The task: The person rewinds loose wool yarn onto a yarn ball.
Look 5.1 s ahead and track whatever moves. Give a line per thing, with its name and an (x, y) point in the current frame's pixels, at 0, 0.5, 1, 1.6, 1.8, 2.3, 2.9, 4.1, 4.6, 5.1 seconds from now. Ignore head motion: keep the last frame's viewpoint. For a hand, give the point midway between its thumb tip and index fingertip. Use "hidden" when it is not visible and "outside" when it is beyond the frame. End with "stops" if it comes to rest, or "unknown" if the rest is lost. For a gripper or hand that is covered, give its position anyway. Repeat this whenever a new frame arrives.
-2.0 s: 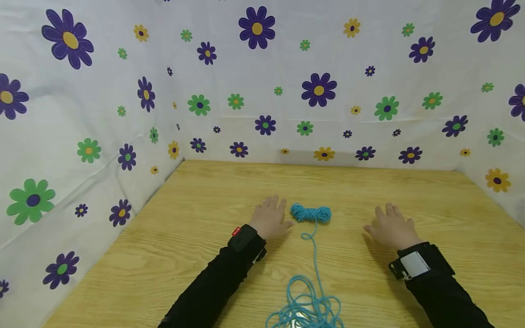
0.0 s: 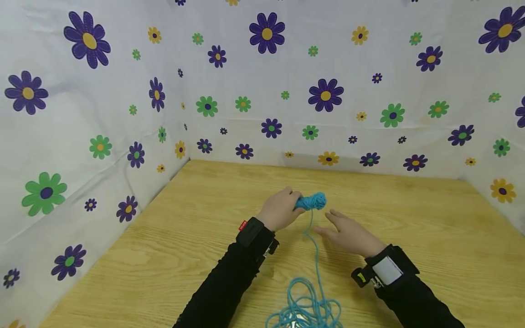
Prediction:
blue yarn ball with loose strand: (308, 202) (306, 191) (301, 183) (296, 179) (299, 178) (308, 201) (302, 213) (302, 188) (308, 213) (301, 218)
left hand: (292, 203) (291, 191) (287, 184) (283, 178) (286, 177) (292, 194) (289, 208) (283, 185) (289, 201) (289, 209)
right hand: (310, 216) (293, 200) (288, 197) (291, 200) (291, 201) (302, 204) (303, 199) (285, 214) (293, 208) (299, 203)

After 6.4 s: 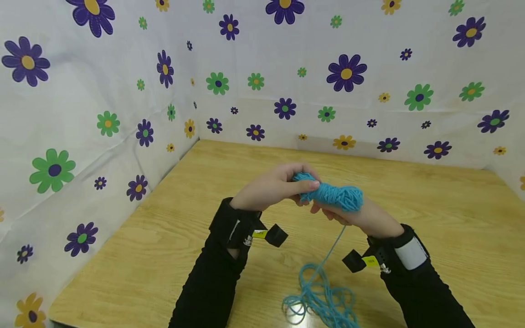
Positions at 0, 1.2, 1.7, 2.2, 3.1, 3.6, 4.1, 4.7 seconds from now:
blue yarn ball with loose strand: (327, 193) (314, 182) (319, 174) (329, 191) (316, 201) (310, 181) (306, 160) (329, 198)
left hand: (306, 184) (299, 177) (301, 169) (306, 182) (303, 193) (294, 175) (288, 158) (305, 186)
right hand: (303, 200) (309, 199) (302, 203) (308, 197) (320, 192) (316, 193) (305, 201) (311, 199)

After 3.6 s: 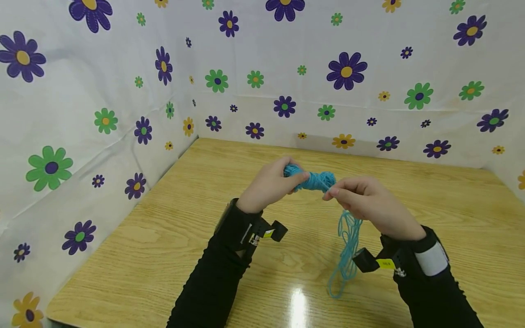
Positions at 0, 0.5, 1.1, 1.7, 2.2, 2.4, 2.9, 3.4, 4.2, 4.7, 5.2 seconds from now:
blue yarn ball with loose strand: (310, 179) (306, 159) (330, 197) (324, 212) (314, 196) (310, 184) (303, 161) (322, 174) (323, 209) (314, 192) (311, 171)
left hand: (295, 173) (288, 156) (306, 184) (306, 199) (299, 188) (295, 178) (286, 158) (298, 169) (306, 197) (300, 185) (294, 166)
right hand: (317, 192) (305, 200) (311, 198) (320, 195) (322, 190) (320, 191) (310, 197) (307, 197) (322, 194) (322, 192) (315, 194)

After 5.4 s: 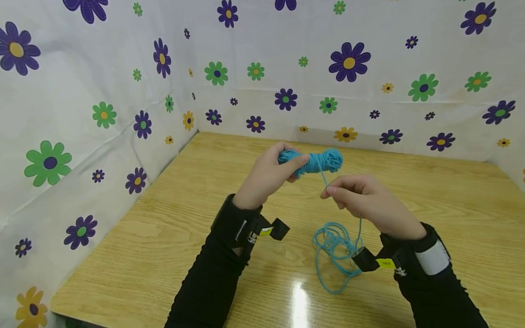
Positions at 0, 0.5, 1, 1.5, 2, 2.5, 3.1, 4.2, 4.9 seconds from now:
blue yarn ball with loose strand: (311, 162) (320, 161) (333, 191) (330, 204) (325, 201) (318, 192) (312, 169) (331, 187) (327, 203)
left hand: (293, 157) (298, 158) (309, 180) (309, 191) (307, 190) (303, 183) (295, 164) (308, 178) (306, 189)
right hand: (315, 190) (309, 194) (310, 191) (317, 192) (322, 189) (325, 184) (320, 187) (309, 191) (319, 194)

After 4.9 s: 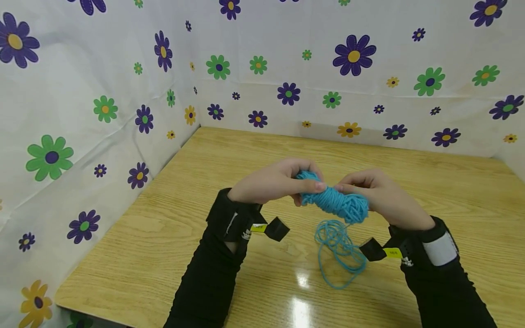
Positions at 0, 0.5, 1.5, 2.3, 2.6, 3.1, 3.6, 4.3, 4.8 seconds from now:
blue yarn ball with loose strand: (331, 200) (326, 195) (313, 157) (330, 172) (330, 183) (330, 200) (324, 196) (315, 175) (312, 162)
left hand: (310, 185) (309, 185) (295, 153) (306, 164) (308, 173) (309, 186) (307, 184) (300, 167) (295, 157)
right hand: (322, 190) (330, 182) (315, 190) (308, 192) (310, 190) (317, 192) (323, 185) (326, 181) (317, 187)

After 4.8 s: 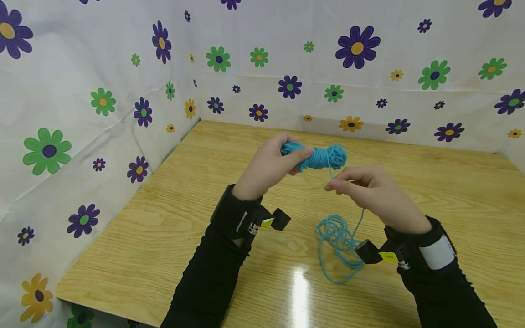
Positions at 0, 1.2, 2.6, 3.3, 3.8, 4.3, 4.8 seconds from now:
blue yarn ball with loose strand: (314, 158) (332, 181) (320, 187) (316, 157) (323, 150) (337, 177) (334, 206)
left hand: (296, 152) (308, 170) (305, 179) (298, 153) (299, 147) (311, 168) (313, 191)

